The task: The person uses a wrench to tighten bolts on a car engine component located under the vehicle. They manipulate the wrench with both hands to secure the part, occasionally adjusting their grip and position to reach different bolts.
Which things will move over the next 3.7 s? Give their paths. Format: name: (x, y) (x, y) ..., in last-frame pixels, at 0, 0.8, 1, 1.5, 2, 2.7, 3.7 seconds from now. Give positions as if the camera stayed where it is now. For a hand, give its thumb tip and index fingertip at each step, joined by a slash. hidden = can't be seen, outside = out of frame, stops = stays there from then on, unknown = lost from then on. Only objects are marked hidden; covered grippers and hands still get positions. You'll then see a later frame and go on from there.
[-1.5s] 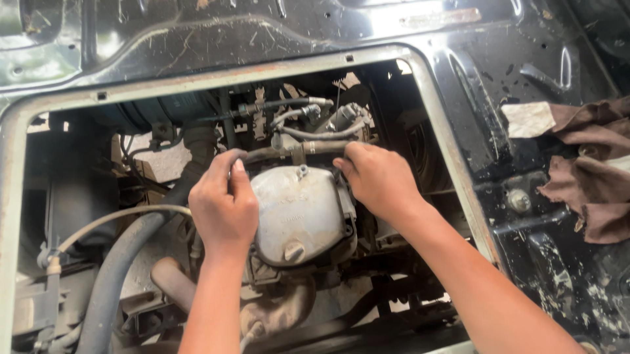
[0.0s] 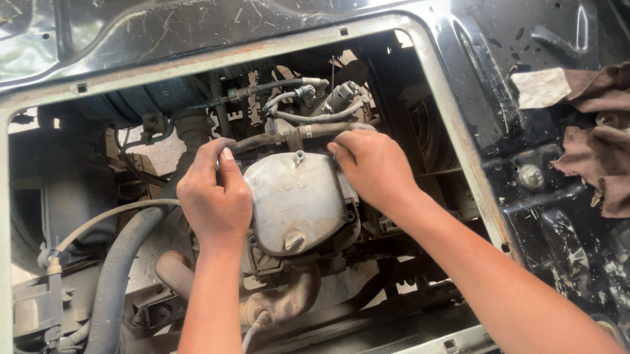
silver-blue metal wrench: hidden hidden hidden hidden (227, 210) (249, 190) (259, 188)
left hand: (225, 151)/(230, 142) (225, 154)/(231, 145) (221, 155)/(221, 140) (174, 160)/(147, 135) (317, 183)/(316, 151) (333, 175)/(335, 166) (327, 157)/(332, 146)
right hand: (332, 148)/(339, 147) (338, 150)/(345, 147) (336, 158)/(330, 150) (344, 148)/(336, 136) (338, 148)/(332, 129) (340, 158)/(328, 140) (348, 141)/(338, 132)

